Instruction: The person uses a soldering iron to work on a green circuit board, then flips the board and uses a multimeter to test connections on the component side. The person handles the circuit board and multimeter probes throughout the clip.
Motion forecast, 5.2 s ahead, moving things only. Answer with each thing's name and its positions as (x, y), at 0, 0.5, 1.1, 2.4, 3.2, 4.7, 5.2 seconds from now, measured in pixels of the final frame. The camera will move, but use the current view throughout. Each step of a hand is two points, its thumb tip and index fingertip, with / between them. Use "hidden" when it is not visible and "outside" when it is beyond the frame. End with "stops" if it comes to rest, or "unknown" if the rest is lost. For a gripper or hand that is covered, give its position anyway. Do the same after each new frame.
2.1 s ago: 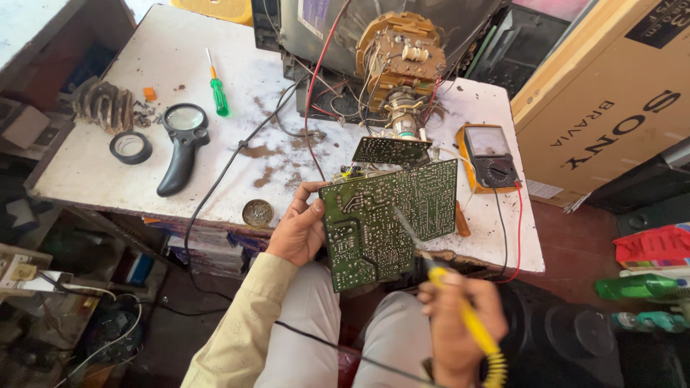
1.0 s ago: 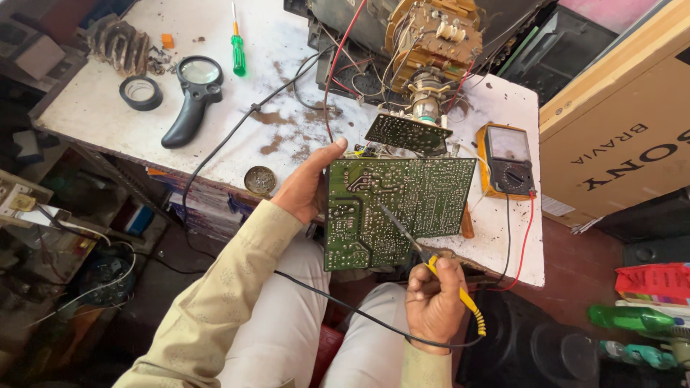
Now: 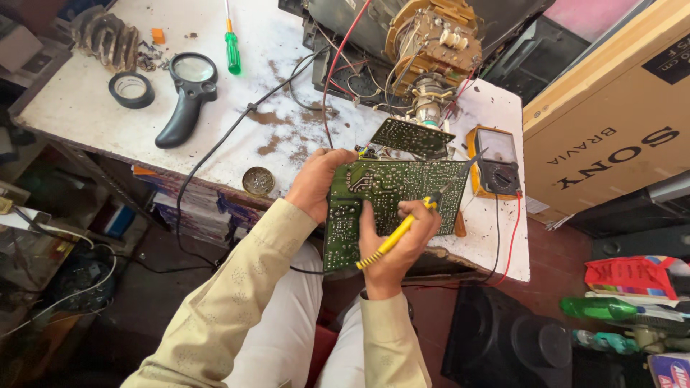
yellow soldering iron: (425, 206) (425, 200) (423, 194) (428, 240) (132, 168) (70, 98) (70, 98)
left hand: (350, 152)/(349, 152) (351, 155)/(348, 154) (354, 157)/(345, 156) (336, 150)/(334, 149) (135, 183)/(136, 179) (330, 164)/(336, 157) (333, 170)/(344, 159)
right hand: (368, 206)/(403, 204) (361, 200)/(401, 199) (360, 199)/(402, 191) (402, 244)/(406, 235) (276, 239)/(280, 214) (378, 180)/(377, 166) (380, 187)/(382, 175)

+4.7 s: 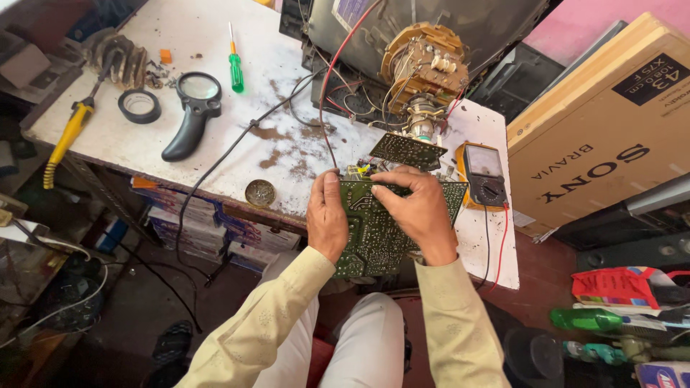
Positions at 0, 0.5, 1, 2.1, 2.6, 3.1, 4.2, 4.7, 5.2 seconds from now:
large green and brown circuit board: (390, 224) (386, 229) (383, 230) (383, 231) (384, 228) (390, 234) (418, 235) (379, 220) (370, 210)
black transformer with yellow tape: hidden hidden hidden hidden hidden hidden (375, 214) (351, 223) (336, 219)
left hand: (330, 177)/(334, 171) (333, 182)/(343, 173) (339, 170)/(351, 174) (349, 174)/(352, 173) (348, 169)/(355, 173) (350, 183)/(353, 181) (368, 231)/(378, 185) (346, 240)/(355, 205) (336, 197)/(340, 192)
right hand: (375, 192)/(375, 179) (378, 199)/(379, 188) (379, 197)/(381, 190) (360, 197)/(370, 190) (358, 197)/(369, 184) (451, 225)/(454, 221) (478, 273)/(476, 250) (411, 256)/(431, 237) (412, 235)/(431, 230)

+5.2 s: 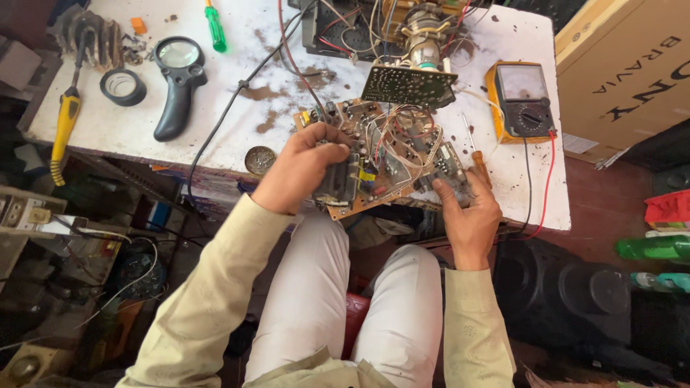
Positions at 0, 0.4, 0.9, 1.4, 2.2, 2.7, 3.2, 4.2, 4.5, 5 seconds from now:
yellow soldering iron: (69, 107) (69, 107) (69, 107) (69, 107) (69, 107) (69, 107) (69, 107) (299, 263) (439, 264) (399, 238)
large green and brown circuit board: (383, 160) (385, 150) (386, 153) (386, 149) (379, 149) (374, 147) stops
black transformer with yellow tape: (343, 176) (333, 144) (340, 135) (338, 135) (337, 141) (332, 146) stops
left hand: (341, 150)/(347, 144) (343, 96)/(351, 110) (345, 101)/(350, 106) (337, 101)/(327, 115) (317, 142)/(326, 121) (313, 165)/(318, 133) (257, 163)/(254, 149) (293, 310)/(276, 302) (311, 250)/(303, 231) (336, 185)/(310, 146)
right hand: (437, 181)/(460, 172) (438, 181)/(460, 171) (438, 179)/(457, 170) (438, 178)/(453, 169) (437, 185)/(467, 167) (408, 187)/(417, 171) (415, 198)/(419, 193) (284, 302)/(286, 281) (453, 273)/(449, 250) (411, 247)/(408, 228)

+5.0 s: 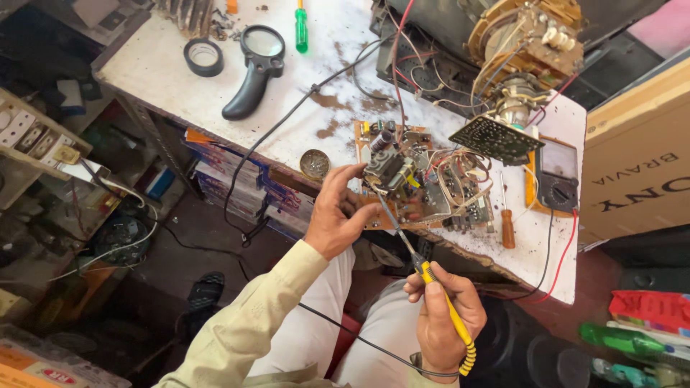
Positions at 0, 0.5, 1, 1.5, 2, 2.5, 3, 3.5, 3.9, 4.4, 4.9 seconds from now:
yellow soldering iron: (429, 276) (429, 268) (430, 266) (432, 263) (431, 263) (432, 268) (427, 274) (428, 272) (428, 269) (512, 333) (520, 339)
left hand: (375, 209)/(364, 166) (376, 203)/(368, 160) (376, 204)/(369, 162) (373, 204)/(369, 161) (372, 205)/(368, 161) (371, 204)/(369, 160) (369, 205)/(368, 160) (369, 204)/(367, 159) (365, 204)/(367, 161) (336, 190)/(356, 156) (344, 174)/(359, 149)
right hand: (436, 287)/(436, 268) (448, 273)/(434, 265) (448, 269)/(434, 267) (451, 265)/(431, 262) (451, 265)/(430, 263) (452, 270)/(431, 265) (446, 278)/(430, 273) (447, 272)/(430, 268) (445, 270)/(426, 272) (517, 333)/(505, 331) (526, 344)/(520, 334)

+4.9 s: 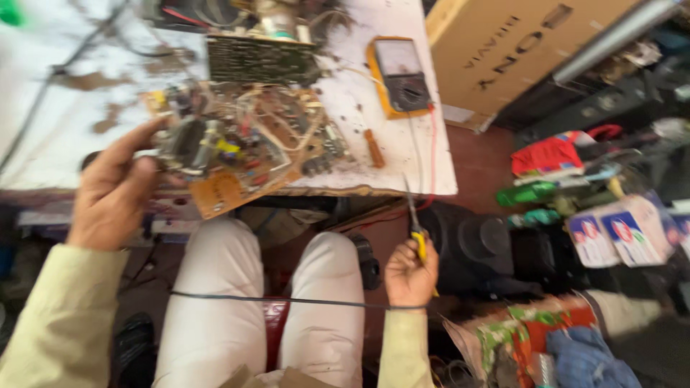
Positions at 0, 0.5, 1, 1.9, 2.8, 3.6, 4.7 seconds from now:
yellow soldering iron: (418, 242) (315, 236) (285, 227) (289, 222) (290, 218) (300, 222) (292, 233)
left hand: (153, 161)/(161, 124) (182, 173)/(177, 133) (179, 179)/(183, 143) (178, 180)/(182, 144) (179, 179)/(183, 143) (179, 179)/(183, 145) (185, 178)/(183, 143)
right hand: (432, 241)/(424, 235) (326, 239)/(321, 231) (294, 233)/(292, 221) (301, 226)/(296, 221) (304, 217)/(297, 216) (315, 222)/(307, 222) (308, 238)/(301, 230)

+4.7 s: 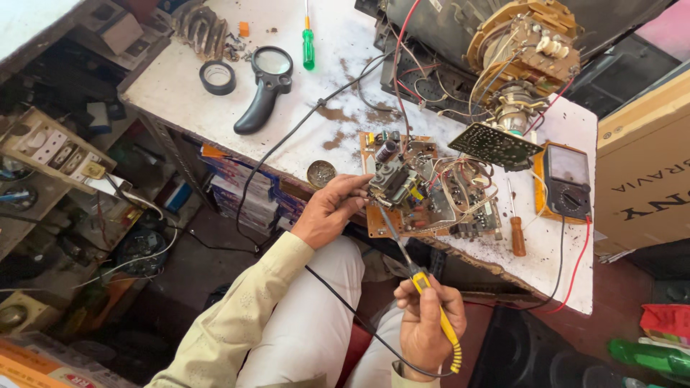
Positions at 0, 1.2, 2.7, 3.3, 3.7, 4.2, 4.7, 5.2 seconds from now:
yellow soldering iron: (420, 282) (422, 274) (537, 334) (386, 312) (239, 203) (171, 85) (188, 89) (188, 89)
red and black multimeter probe leads: (557, 306) (557, 306) (557, 306) (557, 306) (557, 306) (557, 306) (551, 309) (529, 321)
left hand: (360, 203)/(373, 178) (361, 204)/(373, 177) (345, 206)/(351, 181) (325, 272)/(334, 262) (244, 225)/(249, 217) (175, 106)/(163, 94) (342, 226)/(332, 177) (386, 251)/(369, 201)
right hand: (434, 294)/(429, 284) (434, 280)/(425, 275) (556, 346)/(536, 337) (382, 322)/(394, 314) (292, 288)/(307, 255) (505, 317)/(551, 331) (480, 297)/(492, 289) (454, 347)/(453, 358)

